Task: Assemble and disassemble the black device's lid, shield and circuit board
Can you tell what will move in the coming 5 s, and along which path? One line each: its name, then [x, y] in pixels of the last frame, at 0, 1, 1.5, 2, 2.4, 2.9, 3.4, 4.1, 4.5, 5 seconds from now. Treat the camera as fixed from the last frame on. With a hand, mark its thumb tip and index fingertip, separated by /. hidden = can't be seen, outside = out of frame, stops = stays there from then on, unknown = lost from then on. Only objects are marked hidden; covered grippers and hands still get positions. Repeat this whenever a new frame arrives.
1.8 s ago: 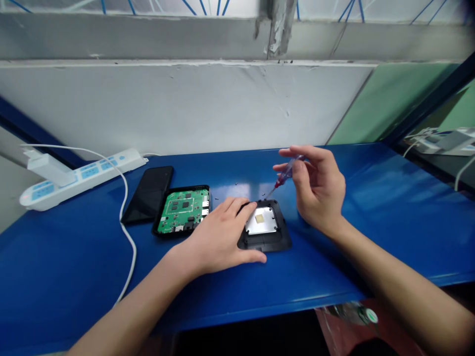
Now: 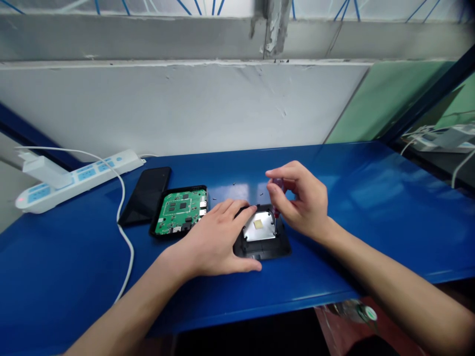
small screwdriver with clear purple and red handle: [277, 199] [280, 214] [282, 213] [282, 213] [280, 210] [283, 212] [282, 213] [281, 213] [284, 211] [285, 211]
right hand: [269, 188]/[266, 177] [280, 206]/[278, 197] [275, 216]/[283, 205] [290, 206]/[279, 195] [282, 204]/[283, 185] [274, 211]/[281, 200] [285, 207]/[280, 197] [280, 206]/[281, 194] [297, 198]/[284, 188] [294, 197]/[282, 184]

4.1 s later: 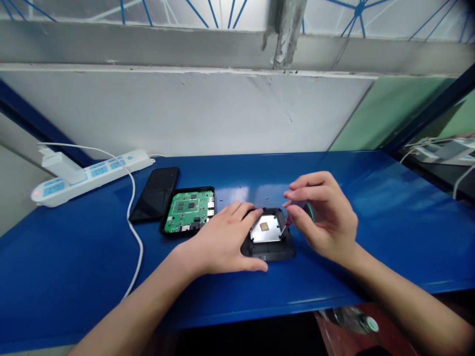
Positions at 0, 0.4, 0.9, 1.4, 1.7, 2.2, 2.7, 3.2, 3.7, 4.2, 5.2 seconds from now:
small screwdriver with clear purple and red handle: [289, 216] [293, 213] [293, 213] [291, 216] [291, 216] [296, 215] [289, 212] [290, 214] [299, 208] [293, 212] [291, 213]
right hand: [288, 209]/[290, 197] [305, 202]/[294, 192] [302, 201]/[291, 188] [293, 208]/[292, 194] [294, 210]/[287, 202] [310, 204]/[296, 199] [294, 205]/[292, 188] [292, 203]/[284, 186] [310, 191]/[308, 176] [299, 200]/[296, 184] [298, 200]/[294, 186]

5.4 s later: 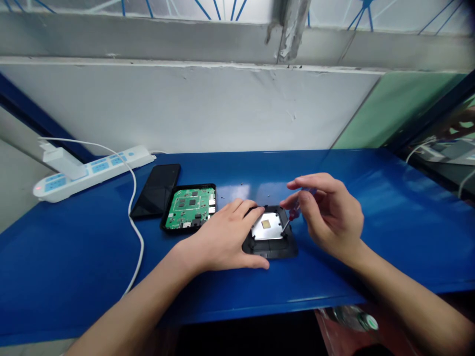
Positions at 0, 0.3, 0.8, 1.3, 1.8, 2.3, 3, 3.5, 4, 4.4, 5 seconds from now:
small screwdriver with clear purple and red handle: [294, 211] [295, 210] [293, 192] [286, 189] [296, 196] [298, 203] [281, 208] [277, 208] [271, 209] stops
black plastic device lid: [270, 234] [270, 234] [271, 236] [270, 236] [270, 237] [270, 236] [285, 241] stops
silver metal shield with yellow pad: [267, 226] [267, 226] [267, 226] [267, 226] [267, 226] [267, 226] [281, 232] stops
left hand: [270, 269]/[265, 213] [270, 269]/[265, 212] [272, 277]/[265, 217] [271, 241]/[264, 206] [264, 232]/[253, 211] [264, 274]/[259, 213] [284, 278]/[271, 221] [283, 278]/[270, 221] [282, 278]/[270, 218] [282, 280]/[273, 219] [284, 280]/[273, 221]
right hand: [301, 199]/[297, 184] [305, 197]/[302, 181] [306, 184]/[310, 174] [301, 182]/[307, 176] [305, 180]/[312, 168] [297, 189]/[304, 174] [279, 208]/[291, 187] [277, 205]/[283, 190] [274, 207]/[268, 196] [269, 221]/[276, 207] [265, 223]/[268, 208]

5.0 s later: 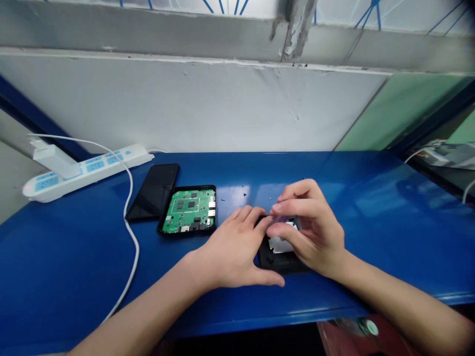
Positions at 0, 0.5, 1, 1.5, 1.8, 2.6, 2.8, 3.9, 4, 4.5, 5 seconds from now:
right hand: [269, 229]/[274, 214] [287, 219]/[280, 201] [283, 218]/[280, 195] [268, 222]/[274, 202] [284, 219]/[277, 195] [283, 218]/[276, 199] [275, 221]/[277, 205] [269, 230]/[280, 202] [268, 228]/[278, 204] [275, 225]/[280, 203] [280, 219]/[277, 202]

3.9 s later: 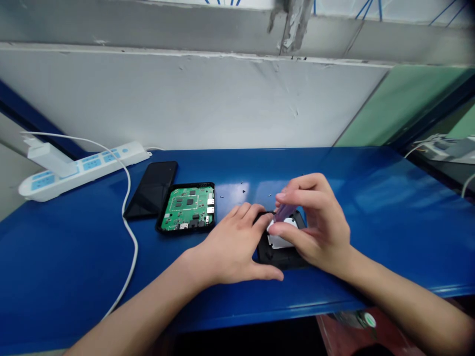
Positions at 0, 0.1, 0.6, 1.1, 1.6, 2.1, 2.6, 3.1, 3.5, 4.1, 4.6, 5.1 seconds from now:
small screwdriver with clear purple and red handle: [281, 213] [282, 213] [280, 211] [280, 212] [287, 209] [284, 209] [284, 209] [284, 205] [282, 207] [289, 200] [295, 180] [283, 185]
black plastic device lid: [286, 242] [286, 242] [286, 242] [286, 242] [286, 241] [286, 241] [286, 241] [286, 240] [286, 240] [287, 240] [283, 252] [283, 254]
left hand: [286, 280]/[277, 221] [285, 281]/[277, 220] [286, 281]/[275, 220] [285, 281]/[274, 221] [286, 281]/[274, 221] [286, 282]/[274, 220] [286, 281]/[274, 220] [286, 281]/[275, 220] [286, 280]/[274, 221] [286, 282]/[272, 219] [282, 290]/[266, 235] [272, 234]/[262, 210]
right hand: [268, 226]/[278, 198] [267, 224]/[276, 199] [274, 221]/[278, 199] [279, 215]/[276, 198] [288, 204]/[294, 185] [287, 203]/[287, 184] [288, 203]/[286, 185] [294, 199]/[286, 180] [294, 203]/[283, 179] [302, 188]/[308, 166] [308, 167]/[313, 154] [295, 175]/[301, 166]

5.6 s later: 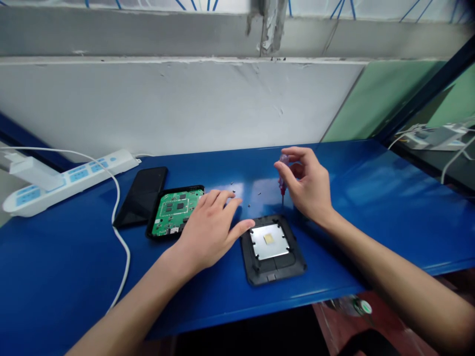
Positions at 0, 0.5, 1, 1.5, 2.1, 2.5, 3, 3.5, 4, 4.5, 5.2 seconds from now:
small screwdriver with clear purple and red handle: [284, 180] [284, 188] [284, 195] [284, 206] stops
black plastic device lid: [272, 250] [272, 249] [262, 242] stops
silver metal shield with yellow pad: [269, 241] [269, 241] [259, 233] [258, 231] [259, 227] [258, 220] [257, 217] [256, 213] [255, 209] stops
left hand: [252, 220]/[241, 205] [274, 297]/[269, 226] [254, 276]/[257, 216] [254, 276]/[255, 215] [255, 279]/[257, 211] [253, 237]/[252, 200] [251, 226]/[251, 204] [252, 222]/[250, 203] [252, 220]/[248, 198] [247, 218]/[244, 196] [260, 228]/[254, 195]
right hand: [278, 166]/[282, 154] [274, 183]/[275, 180] [256, 207]/[261, 196] [261, 254]/[259, 219] [260, 247]/[260, 215] [259, 239]/[261, 206] [259, 235]/[261, 203] [263, 235]/[257, 196] [263, 228]/[258, 191] [261, 234]/[261, 193] [258, 242]/[254, 191]

